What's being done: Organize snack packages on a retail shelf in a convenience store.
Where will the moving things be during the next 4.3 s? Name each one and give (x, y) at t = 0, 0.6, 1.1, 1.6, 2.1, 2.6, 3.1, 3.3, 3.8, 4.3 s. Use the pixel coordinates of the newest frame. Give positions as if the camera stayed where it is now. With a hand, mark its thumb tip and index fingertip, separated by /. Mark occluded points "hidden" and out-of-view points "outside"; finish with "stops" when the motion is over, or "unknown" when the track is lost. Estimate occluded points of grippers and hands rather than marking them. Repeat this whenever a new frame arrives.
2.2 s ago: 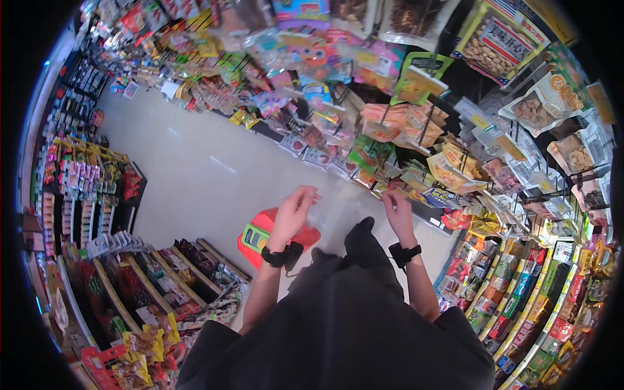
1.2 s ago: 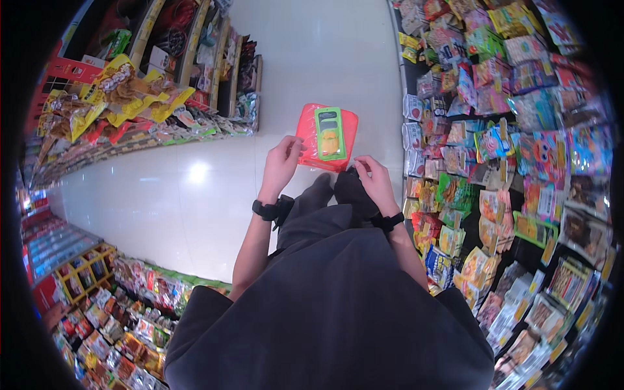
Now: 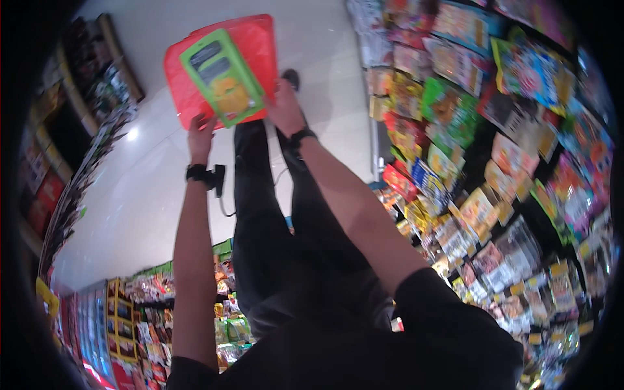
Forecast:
green dried mango pouch: (222, 78) (219, 80) (222, 97) (239, 126) (219, 162) hidden hidden hidden hidden hidden
left hand: (215, 112)/(205, 111) (217, 89)/(209, 95) (225, 107)/(219, 116) (233, 132)/(227, 133) (211, 152)/(208, 151) outside unknown
right hand: (264, 92)/(276, 78) (248, 80)/(255, 77) (255, 95)/(259, 92) (276, 120)/(283, 118) (272, 131)/(279, 125) outside unknown

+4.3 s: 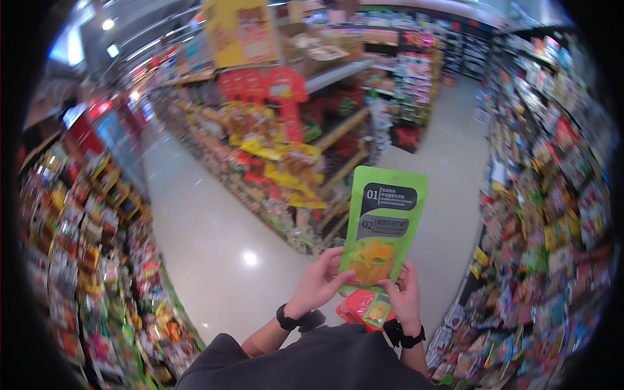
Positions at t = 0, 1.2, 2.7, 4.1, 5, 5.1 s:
green dried mango pouch: (382, 229) (453, 342) outside outside outside outside
left hand: (350, 271)/(347, 247) (412, 334)/(434, 321) outside outside outside outside
right hand: (380, 277)/(392, 257) (403, 360)/(430, 368) outside outside unknown

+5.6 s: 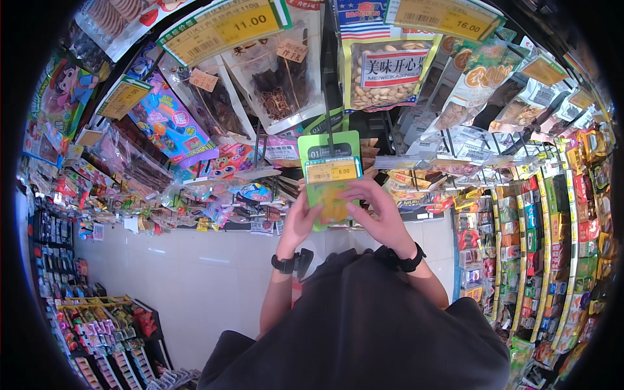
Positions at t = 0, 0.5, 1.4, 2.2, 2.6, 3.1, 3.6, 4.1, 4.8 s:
green dried mango pouch: (331, 177) (330, 151) (327, 140) (330, 148) (330, 144) (328, 136) (332, 140) stops
left hand: (320, 203)/(316, 185) (322, 172)/(323, 170) (317, 169)/(312, 163) (315, 156)/(318, 156) (311, 152)/(312, 150) (315, 157)/(314, 158) (305, 206)/(310, 206) (291, 242)/(295, 243) (302, 312)/(303, 309)
right hand: (349, 205)/(348, 180) (374, 208)/(370, 203) (372, 221)/(368, 217) (369, 229)/(366, 223) (369, 229)/(366, 224) (366, 230)/(363, 223) (367, 233)/(365, 228) (331, 255)/(329, 249) (354, 276)/(349, 273)

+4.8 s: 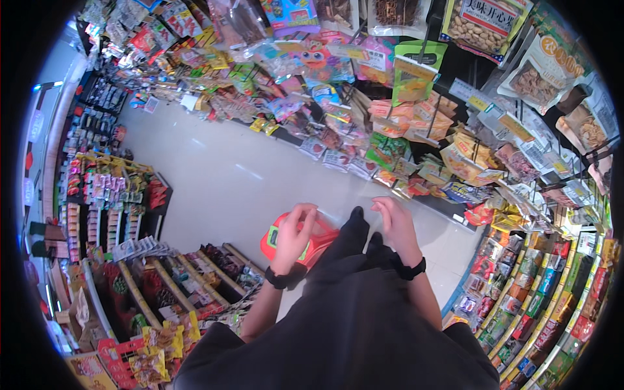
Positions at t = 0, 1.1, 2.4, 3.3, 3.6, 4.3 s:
left hand: (314, 210)/(315, 209) (254, 278)/(257, 274) (293, 266)/(292, 268) (300, 254)/(294, 258) stops
right hand: (381, 203)/(377, 197) (306, 248)/(305, 244) (300, 247)/(298, 239) (307, 249)/(308, 240) stops

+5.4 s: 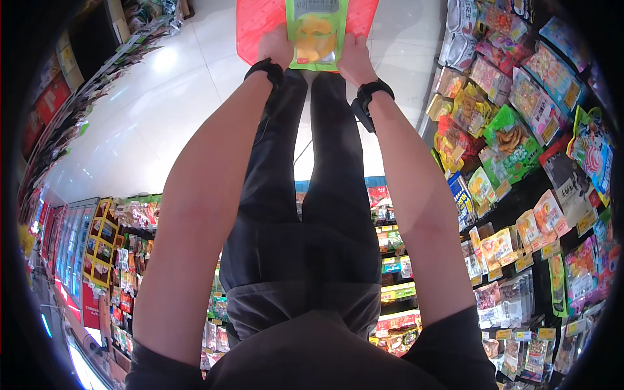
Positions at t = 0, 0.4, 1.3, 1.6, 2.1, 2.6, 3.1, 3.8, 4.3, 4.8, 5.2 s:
green dried mango pouch: (316, 18) (317, 17) (317, 19) (318, 19) (314, 19) (315, 19) (303, 54) (307, 57) outside hidden outside
left hand: (293, 36)/(289, 29) (292, 36)/(287, 31) (293, 38)/(289, 31) (294, 37)/(289, 30) (293, 36)/(286, 31) (293, 35)/(286, 31) (283, 77)/(275, 73) (277, 86)/(264, 79) (232, 346)/(225, 338) outside outside
right hand: (343, 54)/(344, 37) (341, 54)/(344, 37) (341, 53)/(344, 39) (341, 53)/(344, 38) (341, 52)/(344, 36) (338, 52)/(344, 37) (326, 75)/(328, 75) (344, 91)/(347, 90) (414, 366)/(425, 359) outside outside

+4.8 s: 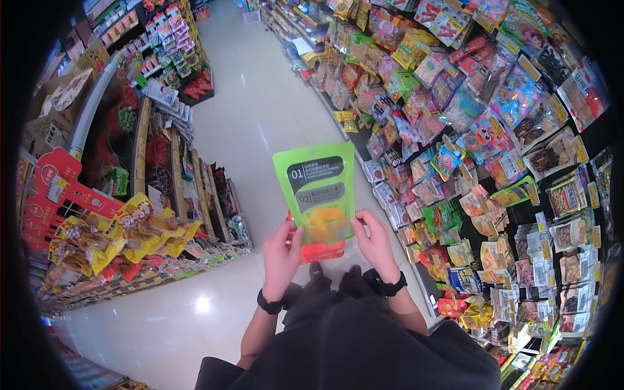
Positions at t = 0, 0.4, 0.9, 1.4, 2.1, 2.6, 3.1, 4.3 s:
green dried mango pouch: (319, 194) (373, 202) (462, 232) (476, 239) (496, 250) (488, 209) (487, 210) (479, 200)
left hand: (300, 228)/(298, 226) (344, 231)/(342, 228) (439, 251)/(436, 246) (460, 260)/(455, 251) (486, 259)/(480, 248) (478, 215)/(476, 202) (471, 213)/(474, 200) (467, 206)/(470, 193)
right hand: (354, 219)/(354, 217) (397, 237)/(397, 235) (463, 268)/(464, 266) (475, 272)/(475, 271) (487, 279)/(487, 279) (486, 238)/(485, 239) (489, 234)/(488, 235) (515, 212)/(526, 207)

